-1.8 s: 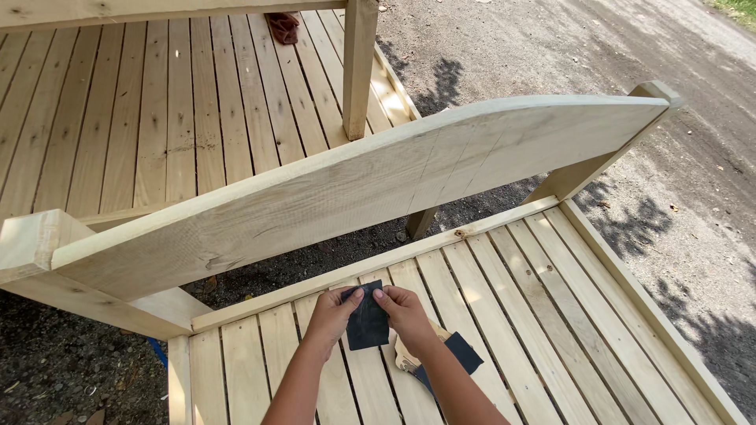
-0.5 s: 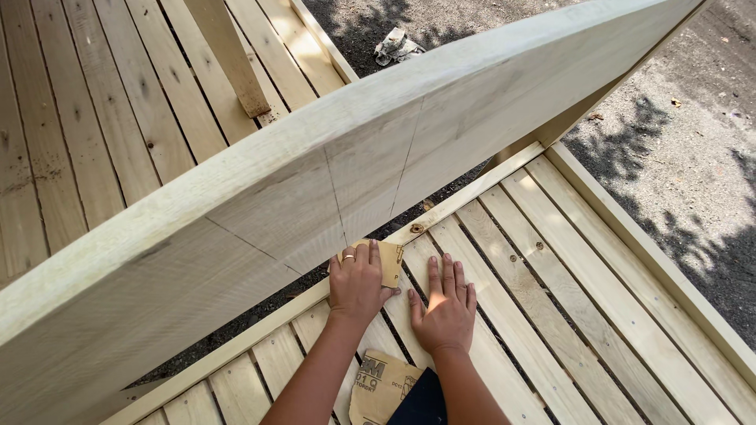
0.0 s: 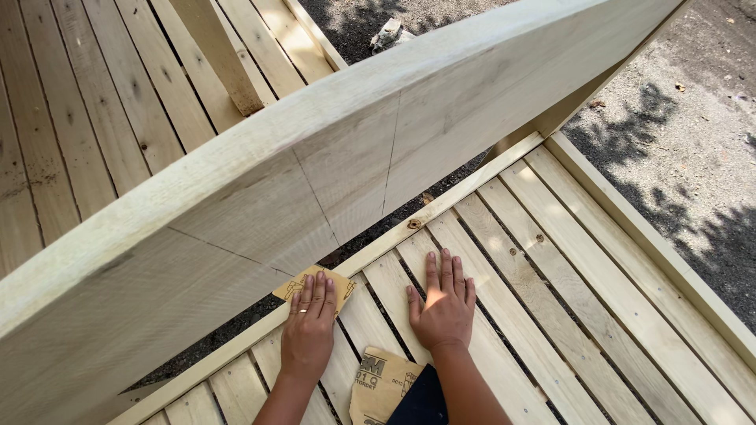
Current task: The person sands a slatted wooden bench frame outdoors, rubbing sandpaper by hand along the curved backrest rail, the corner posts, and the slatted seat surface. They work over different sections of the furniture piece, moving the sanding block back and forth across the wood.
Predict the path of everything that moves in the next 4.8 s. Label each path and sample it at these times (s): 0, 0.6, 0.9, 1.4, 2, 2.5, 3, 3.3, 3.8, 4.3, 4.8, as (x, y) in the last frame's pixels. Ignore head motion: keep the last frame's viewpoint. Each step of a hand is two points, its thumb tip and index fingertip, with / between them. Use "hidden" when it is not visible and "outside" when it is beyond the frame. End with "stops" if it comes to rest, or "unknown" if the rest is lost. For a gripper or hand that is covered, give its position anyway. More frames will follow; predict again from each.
small folded sandpaper piece, tan back and black grit: (314, 287) (305, 294) (407, 218) (369, 245) (380, 234) (379, 237) (357, 255) (353, 256) (374, 240) (296, 292) (267, 308)
left hand: (328, 300)/(335, 268) (318, 314)/(322, 278) (413, 224)/(414, 189) (381, 254)/(383, 219) (382, 240)/(379, 218) (388, 249)/(385, 217) (377, 277)/(376, 240) (363, 281)/(370, 245) (391, 272)/(389, 231) (320, 313)/(311, 279) (286, 325)/(285, 290)

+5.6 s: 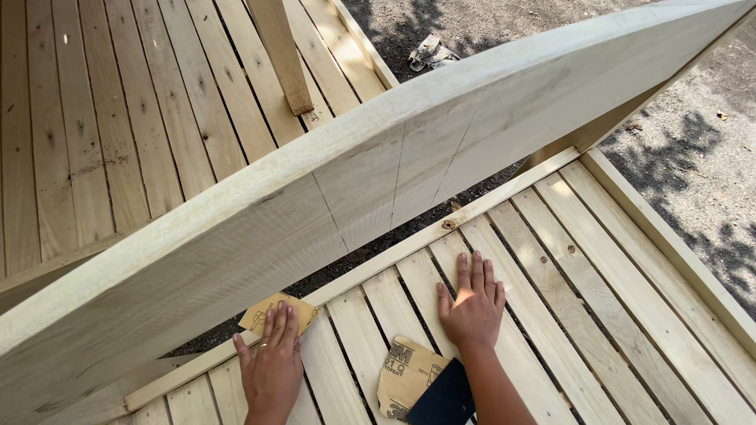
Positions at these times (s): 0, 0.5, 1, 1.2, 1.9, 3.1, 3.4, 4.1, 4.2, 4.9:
small folded sandpaper piece, tan back and black grit: (279, 315) (398, 248) (406, 243) (481, 203) (500, 193) (486, 194) (485, 193) (488, 192) (463, 206) (445, 224)
left hand: (297, 344)/(291, 306) (415, 265)/(409, 239) (423, 260)/(422, 227) (482, 211)/(485, 180) (500, 201)/(502, 172) (502, 215)/(518, 190) (505, 208)/(520, 187) (508, 207)/(526, 184) (482, 222)/(501, 199) (456, 243)/(473, 215)
right hand: (442, 284)/(465, 253) (441, 284)/(463, 254) (497, 272)/(515, 242) stops

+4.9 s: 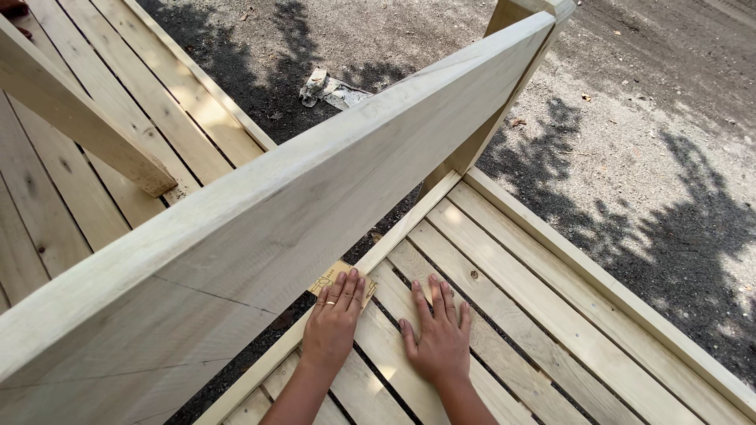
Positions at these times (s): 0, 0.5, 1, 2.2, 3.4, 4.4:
small folded sandpaper piece, tan back and black grit: (340, 283) (370, 252) (368, 249) (351, 284) (328, 295) (400, 217)
left hand: (357, 301)/(366, 266) (385, 273)/(394, 239) (381, 273)/(392, 243) (347, 292)/(350, 259) (329, 319)/(342, 286) (410, 220)/(413, 191)
right hand: (404, 319)/(417, 280) (404, 319)/(417, 281) (404, 322)/(416, 282) (403, 320)/(416, 282) (403, 319)/(415, 281) (441, 237)/(458, 213)

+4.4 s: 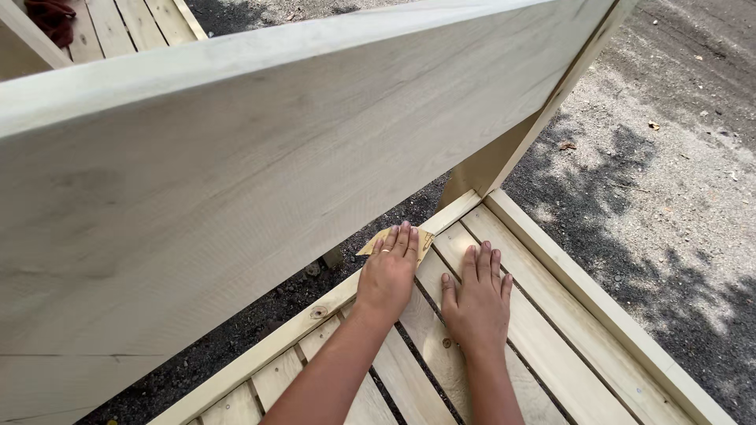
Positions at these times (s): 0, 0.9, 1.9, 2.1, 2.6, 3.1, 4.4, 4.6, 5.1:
small folded sandpaper piece, tan back and black grit: (396, 244) (438, 220) (458, 227) (476, 212) (478, 211) (474, 216) (441, 226) (462, 212) (392, 259)
left hand: (408, 250)/(416, 214) (452, 242)/(466, 212) (461, 228)/(466, 200) (479, 234)/(474, 194) (470, 216)/(479, 189) (470, 213)/(483, 185) (464, 243)/(478, 208) (481, 226)/(494, 191) (392, 283)/(420, 256)
right hand: (448, 275)/(474, 247) (496, 268)/(489, 291) (484, 265)/(486, 292) stops

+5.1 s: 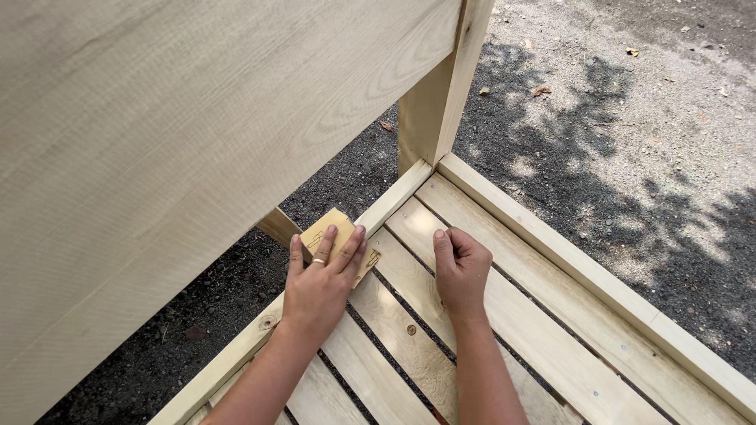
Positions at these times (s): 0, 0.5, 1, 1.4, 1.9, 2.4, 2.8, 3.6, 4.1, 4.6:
small folded sandpaper piece, tan back and black grit: (339, 242) (332, 242) (349, 246) (395, 199) (381, 208) (374, 209) (369, 218) (324, 258) (391, 187) (360, 216)
left hand: (343, 267)/(370, 233) (335, 273)/(360, 243) (339, 260)/(342, 221) (386, 217)/(388, 183) (372, 230)/(373, 197) (365, 228)/(367, 197) (356, 243)/(360, 204) (322, 286)/(355, 249) (393, 210)/(417, 180) (379, 243)/(389, 217)

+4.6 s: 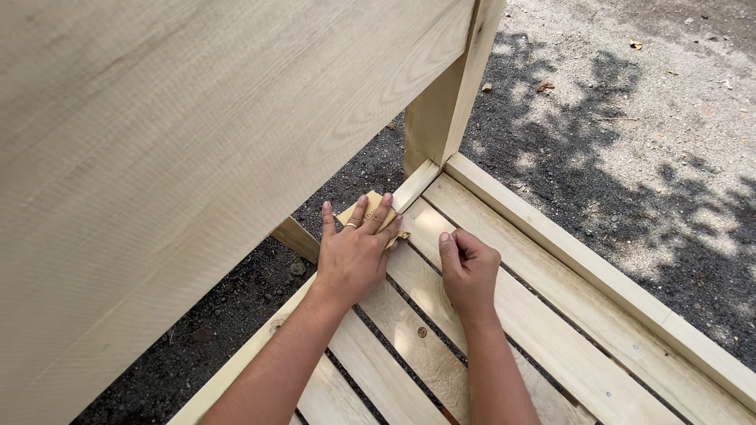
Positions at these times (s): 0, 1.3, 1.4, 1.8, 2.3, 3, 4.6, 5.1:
small folded sandpaper piece, tan back and black grit: (371, 218) (261, 332) (253, 334) (269, 318) (266, 321) (271, 304) hidden (237, 350)
left hand: (390, 245)/(399, 219) (282, 362)/(298, 322) (251, 339)/(255, 303) (295, 324)/(308, 287) (288, 323)/(306, 285) (297, 298)/(301, 248) (271, 312)/(286, 274) (209, 309)/(237, 271)
right hand: (444, 234)/(451, 260) (446, 228)/(450, 258) (446, 229)/(450, 258) (446, 228)/(455, 256) (379, 302)/(408, 262) (354, 351)/(376, 306) (350, 336)/(377, 287) (341, 344)/(371, 291)

